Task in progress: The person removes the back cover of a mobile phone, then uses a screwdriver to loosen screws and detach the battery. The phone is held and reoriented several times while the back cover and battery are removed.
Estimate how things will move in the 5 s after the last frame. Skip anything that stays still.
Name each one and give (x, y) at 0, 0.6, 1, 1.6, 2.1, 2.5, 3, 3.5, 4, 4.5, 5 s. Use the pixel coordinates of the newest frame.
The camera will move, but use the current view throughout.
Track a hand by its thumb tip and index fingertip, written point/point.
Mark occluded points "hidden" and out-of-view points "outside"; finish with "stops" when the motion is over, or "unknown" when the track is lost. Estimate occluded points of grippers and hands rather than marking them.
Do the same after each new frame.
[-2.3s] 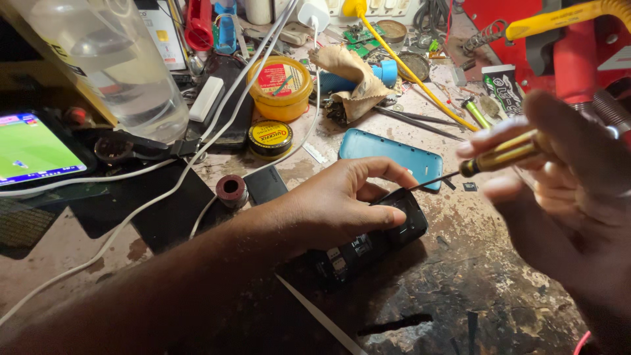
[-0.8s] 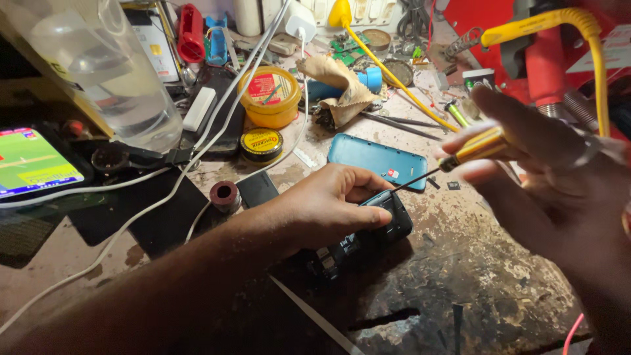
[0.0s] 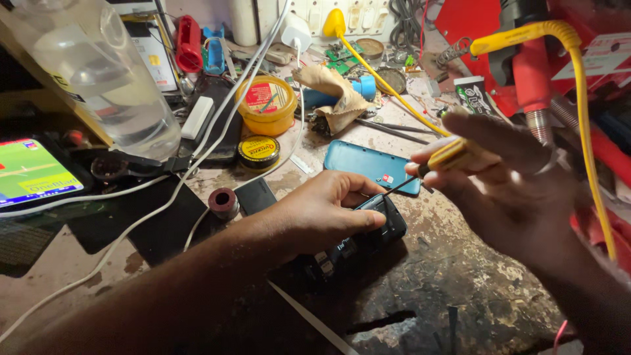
black feature phone: (355, 239) (339, 194) (341, 177) (353, 180) (358, 169) (372, 168) (373, 174) (376, 174) (375, 174) (375, 185) (375, 182)
yellow-handled screwdriver: (432, 166) (395, 162) (393, 163) (397, 151) (427, 137) (431, 135) (422, 141) (432, 136) (429, 151) (434, 146) (494, 100)
left hand: (380, 222)/(391, 207) (334, 145)/(328, 149) (344, 169)/(336, 149) (355, 184)/(346, 139) (364, 182)/(363, 157) (384, 199)/(384, 149) (383, 211)/(382, 143) (388, 212)/(390, 149) (389, 212)/(391, 148) (388, 227)/(384, 145) (385, 221)/(383, 150)
right hand: (432, 188)/(453, 123) (389, 183)/(384, 180) (386, 171)/(393, 161) (401, 161)/(409, 150) (410, 156)/(409, 162) (415, 157)/(409, 159) (409, 163)/(401, 164) (417, 159)/(405, 158) (412, 166)/(404, 154) (408, 172)/(420, 174) (498, 102)/(485, 81)

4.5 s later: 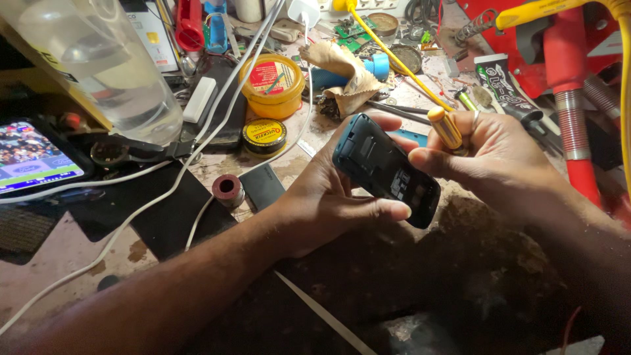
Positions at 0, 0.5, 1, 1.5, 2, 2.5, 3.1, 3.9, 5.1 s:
yellow-handled screwdriver: (449, 131) (520, 80) (535, 108) (528, 110) (508, 113) (500, 110) (489, 114) (490, 111) (480, 113)
left hand: (399, 216)/(396, 130) (396, 210)/(395, 135) (395, 213)/(399, 135) (396, 213)/(398, 138) (389, 210)/(394, 142) (390, 212)/(391, 148) (394, 209)/(387, 149) (397, 194)/(388, 145) (391, 191)/(383, 150)
right hand: (420, 159)/(433, 160) (525, 82)/(511, 59) (520, 118)/(512, 95) (513, 122)/(503, 100) (528, 111)/(560, 64) (539, 116)/(573, 29) (518, 115)/(546, 37) (521, 105)/(540, 27) (478, 122)/(538, 31)

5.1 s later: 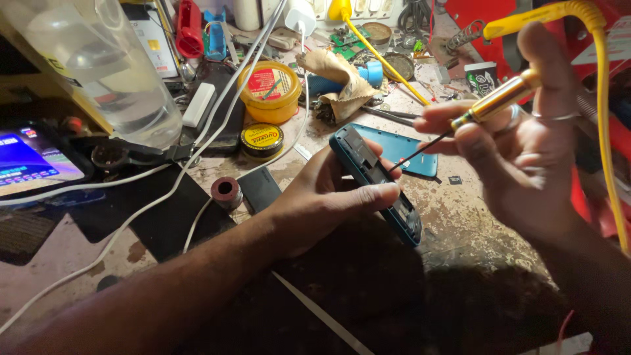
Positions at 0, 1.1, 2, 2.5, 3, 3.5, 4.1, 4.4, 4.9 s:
black feature phone: (376, 184) (363, 159) (389, 158) (391, 172) (390, 170) (392, 179) (393, 181) (392, 181) (387, 182)
yellow-handled screwdriver: (469, 118) (420, 152) (450, 127) (415, 153) (438, 112) (479, 116) (467, 120) (459, 127) (447, 133)
left hand: (385, 193)/(377, 154) (355, 164)/(363, 139) (383, 173)/(383, 142) (389, 181)/(395, 150) (389, 178)/(390, 143) (387, 185)/(391, 159) (389, 184)/(394, 159) (388, 186)/(390, 159) (385, 186)/(383, 144)
right hand: (467, 126)/(522, 41) (407, 171)/(400, 152) (428, 132)/(426, 124) (410, 160)/(398, 149) (428, 144)/(425, 119) (476, 132)/(496, 95) (466, 140)/(518, 68) (492, 136)/(512, 86) (478, 147)/(486, 80)

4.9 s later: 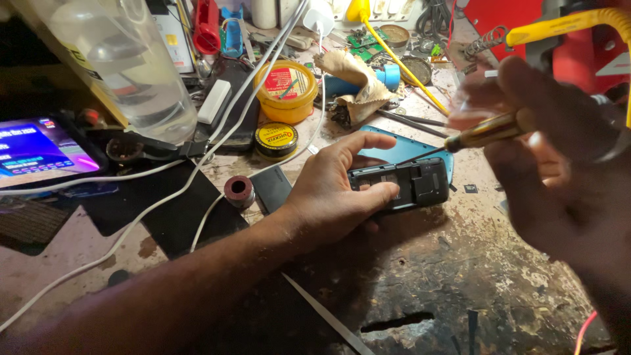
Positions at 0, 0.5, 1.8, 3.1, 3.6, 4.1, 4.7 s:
black feature phone: (397, 186) (396, 189) (392, 192) (387, 186) (362, 158) (338, 164) (357, 169)
yellow-handled screwdriver: hidden hidden hidden (560, 68) (475, 113) (441, 124) (441, 124)
left hand: (396, 191)/(395, 148) (395, 189)/(404, 166) (390, 195)/(392, 175) (384, 191)/(379, 152) (350, 158)/(359, 114) (344, 152)/(334, 127) (343, 172)/(362, 130)
right hand: (497, 155)/(510, 88) (478, 152)/(504, 69) (474, 136)/(493, 65) (477, 102)/(531, 33) (444, 127)/(445, 108) (426, 137)/(421, 127) (416, 167)/(417, 162)

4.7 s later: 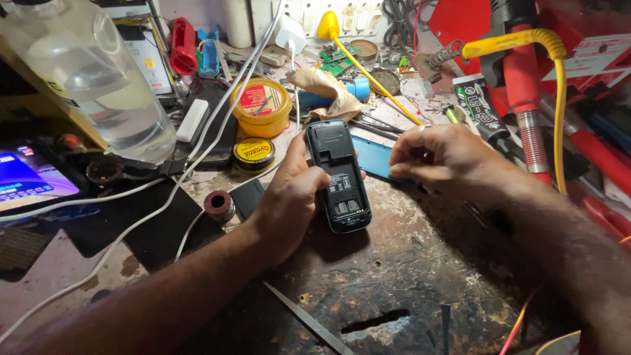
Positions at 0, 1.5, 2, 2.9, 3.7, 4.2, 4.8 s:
black feature phone: (338, 177) (340, 170) (328, 148) (343, 158) (346, 155) (349, 152) (354, 160)
red and white SIM card: hidden hidden (380, 204) (370, 179) (379, 167) (356, 189) (358, 192)
left hand: (325, 180)/(341, 139) (334, 171)/(328, 120) (333, 166)/(332, 142) (339, 171)/(336, 142) (341, 166)/(339, 126) (349, 167)/(352, 135) (348, 170)/(351, 140)
right hand: (396, 172)/(396, 167) (396, 225)/(347, 205) (384, 204)/(348, 184) (383, 185)/(375, 175) (388, 174)/(381, 164) (372, 197)/(366, 189) (371, 196)/(367, 191)

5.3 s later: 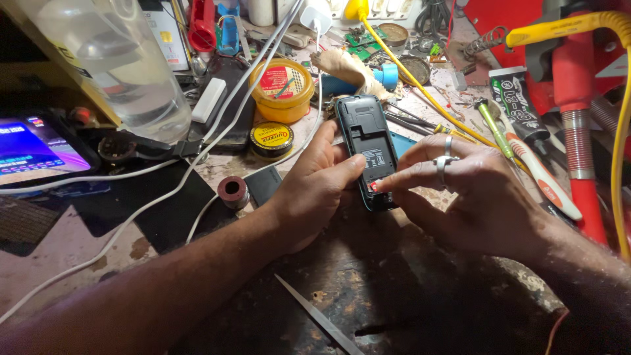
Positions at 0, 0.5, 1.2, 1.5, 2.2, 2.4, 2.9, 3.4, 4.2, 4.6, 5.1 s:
black feature phone: (369, 153) (364, 143) (357, 139) (353, 134) (357, 138) (357, 138) (370, 145) (395, 196) (389, 172) (392, 182) (386, 178)
red and white SIM card: (375, 185) (373, 178) (371, 174) (365, 171) (366, 174) (366, 174) (369, 175) (371, 208) (356, 146) (363, 155) (362, 159)
left hand: (361, 159)/(365, 128) (359, 152)/(356, 130) (354, 150)/(348, 128) (352, 147)/(343, 122) (353, 147)/(343, 127) (352, 148)/(342, 130) (355, 143)/(357, 120) (381, 169)/(391, 166) (354, 154)/(366, 141) (364, 160)/(372, 155) (350, 170)/(366, 138)
right hand: (400, 203)/(381, 187) (395, 198)/(377, 175) (386, 205)/(378, 176) (377, 203)/(370, 169) (378, 213)/(372, 174) (379, 212)/(371, 173) (390, 206)/(391, 152) (419, 165)/(399, 134) (419, 173)/(404, 146) (391, 190)/(377, 150) (379, 210)/(365, 164)

